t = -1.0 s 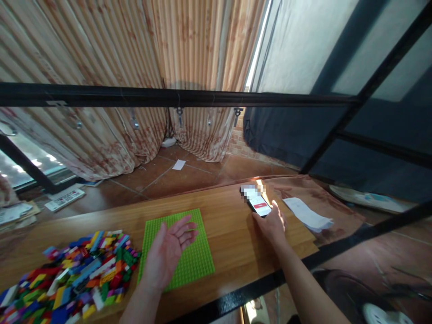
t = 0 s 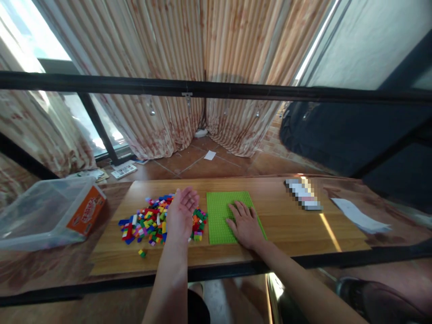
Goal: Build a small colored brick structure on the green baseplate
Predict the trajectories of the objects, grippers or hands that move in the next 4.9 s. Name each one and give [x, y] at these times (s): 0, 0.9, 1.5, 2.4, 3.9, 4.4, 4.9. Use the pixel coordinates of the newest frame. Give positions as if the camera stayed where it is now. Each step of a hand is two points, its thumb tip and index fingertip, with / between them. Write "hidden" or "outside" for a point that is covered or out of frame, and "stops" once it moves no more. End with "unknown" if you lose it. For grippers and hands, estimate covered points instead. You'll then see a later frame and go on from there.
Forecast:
small lime green brick: hidden hidden [212, 206] [219, 201] [192, 207] stops
left hand: [180, 189]/[191, 189] [141, 195]/[151, 195] [210, 202]/[209, 194] [222, 205]/[224, 205] [165, 211]/[173, 205] [180, 217]/[181, 210] [180, 218]/[185, 210]
right hand: [228, 219]/[229, 206] [198, 243]/[194, 236] [215, 205]/[214, 202] [221, 202]/[213, 198] [193, 210]/[190, 209] stops

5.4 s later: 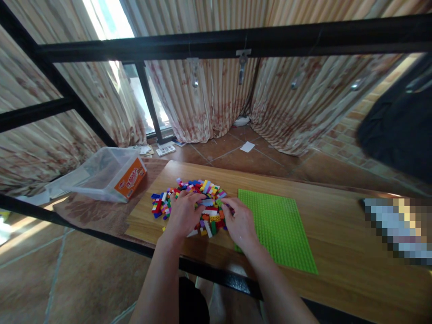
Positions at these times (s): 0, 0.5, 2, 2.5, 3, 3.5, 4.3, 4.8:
long white brick: hidden hidden [209, 212] [217, 197] [218, 201] [213, 206] hidden hidden
red brick: hidden hidden [210, 208] [212, 197] [214, 202] [197, 194] hidden hidden
left hand: [202, 206]/[207, 199] [223, 199]/[227, 200] [189, 199]/[196, 191] [214, 202]/[217, 197] [218, 204]/[220, 204] [197, 195]/[198, 200] [206, 187]/[206, 179] [217, 187]/[213, 179]
right hand: [224, 205]/[217, 201] [228, 199]/[227, 191] [213, 214]/[209, 207] [222, 202]/[214, 201] [220, 203]/[215, 206] [216, 208]/[213, 208] [226, 205]/[219, 205] [228, 197]/[230, 189]

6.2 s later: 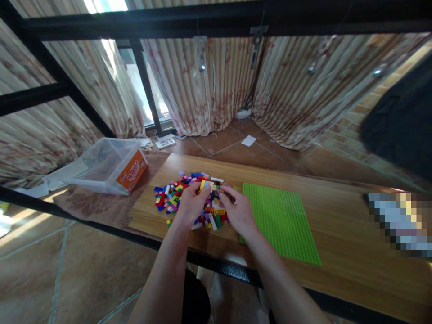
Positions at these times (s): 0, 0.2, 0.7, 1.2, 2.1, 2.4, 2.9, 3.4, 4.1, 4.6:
yellow rectangular brick: [204, 184] [208, 187] [210, 185] [210, 182] [217, 187] [209, 185] [199, 191] hidden hidden hidden
pale blue brick: [208, 184] [212, 186] [214, 187] [214, 187] [224, 191] [223, 192] [216, 199] hidden hidden hidden
yellow eight-stud brick: hidden hidden hidden hidden hidden hidden [219, 188] [220, 189] [221, 186] [234, 185]
left hand: [212, 187]/[212, 190] [219, 190]/[218, 192] [219, 186]/[218, 194] [217, 185]/[216, 187] [227, 191]/[226, 189] [215, 189]/[216, 185] [201, 193]/[208, 184] [201, 191]/[209, 182] [223, 190]/[225, 190] [212, 192]/[214, 193]
right hand: [220, 194]/[216, 188] [222, 190]/[218, 186] [220, 193]/[219, 191] [225, 192]/[220, 191] [225, 188]/[219, 193] [223, 189]/[217, 194] [216, 200]/[211, 197] [220, 193]/[218, 188] [222, 190]/[222, 185] [234, 186]/[234, 183]

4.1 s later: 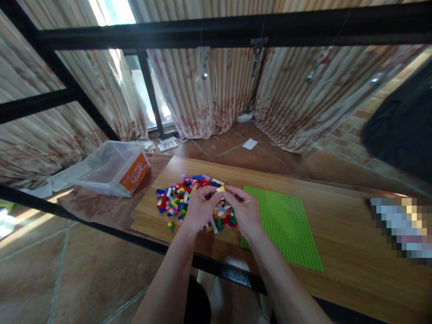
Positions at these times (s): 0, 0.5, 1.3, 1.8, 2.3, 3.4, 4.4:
yellow eight-stud brick: [222, 189] [235, 188] [260, 189] [279, 192] [279, 212] [280, 208] [280, 208]
gray brick: hidden hidden hidden [268, 205] [274, 218] stops
orange brick: hidden hidden hidden hidden hidden [210, 215] [240, 205]
left hand: [224, 194]/[226, 194] [213, 195]/[215, 196] [222, 194]/[227, 188] [262, 209]/[269, 204] [251, 206]/[261, 201] [180, 195]/[186, 189] [236, 202]/[237, 200]
right hand: [223, 193]/[223, 188] [235, 189]/[235, 187] [264, 189]/[262, 188] [284, 194]/[279, 192] [283, 204]/[280, 212] [213, 216]/[211, 212] [242, 202]/[240, 199]

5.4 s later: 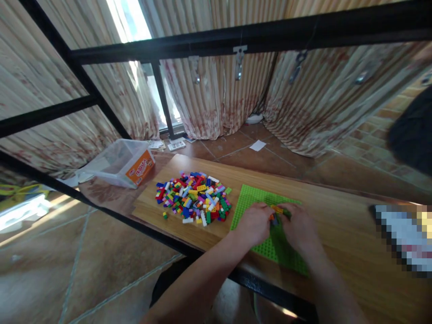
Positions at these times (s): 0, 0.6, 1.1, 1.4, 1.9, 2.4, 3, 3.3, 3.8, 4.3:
yellow eight-stud brick: [277, 209] [278, 199] [236, 199] [231, 200] stops
orange brick: [272, 217] [266, 218] [266, 218] [266, 218] [267, 217] [267, 215] [266, 203] [232, 205] [226, 205] [228, 205]
left hand: [266, 220]/[275, 222] [248, 211]/[259, 204] [197, 183]/[201, 180] [193, 180]/[197, 177] [199, 179]/[202, 178] [218, 184]/[222, 182] [222, 187]/[226, 184] [191, 176]/[192, 172] [162, 172]/[164, 169] [129, 180]/[128, 176]
right hand: [282, 213]/[275, 207] [279, 204]/[278, 199] [237, 203]/[236, 199] [233, 203]/[233, 199] [245, 199]/[242, 196] [267, 217]/[264, 215] [266, 205]/[264, 203] [232, 206]/[230, 206] [226, 205]/[224, 204] [188, 218]/[185, 214]

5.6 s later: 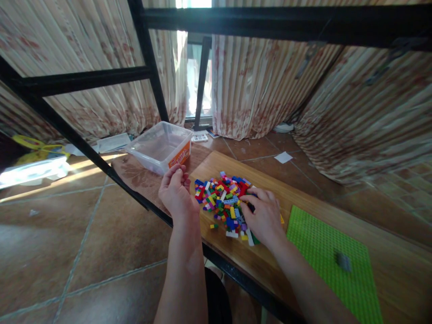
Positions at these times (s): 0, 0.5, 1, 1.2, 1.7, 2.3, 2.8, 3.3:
gray brick: [344, 262] [344, 262] [344, 262] [344, 262] [344, 262] [363, 266] [369, 265] [355, 262]
small purple brick: hidden [240, 187] [247, 197] [245, 196] [259, 189] hidden hidden [334, 259]
left hand: [183, 170]/[179, 167] [224, 173]/[222, 172] [259, 196]/[253, 200] [255, 192]/[248, 193] [275, 192]/[268, 188] [335, 264]/[339, 264] [344, 268]/[350, 265] [273, 217]/[277, 211]
right hand: [242, 201]/[239, 200] [240, 189]/[237, 187] [251, 202]/[245, 199] [250, 204]/[244, 201] [295, 224]/[286, 219] [355, 263]/[347, 255] [363, 265]/[352, 255] [348, 260]/[341, 253]

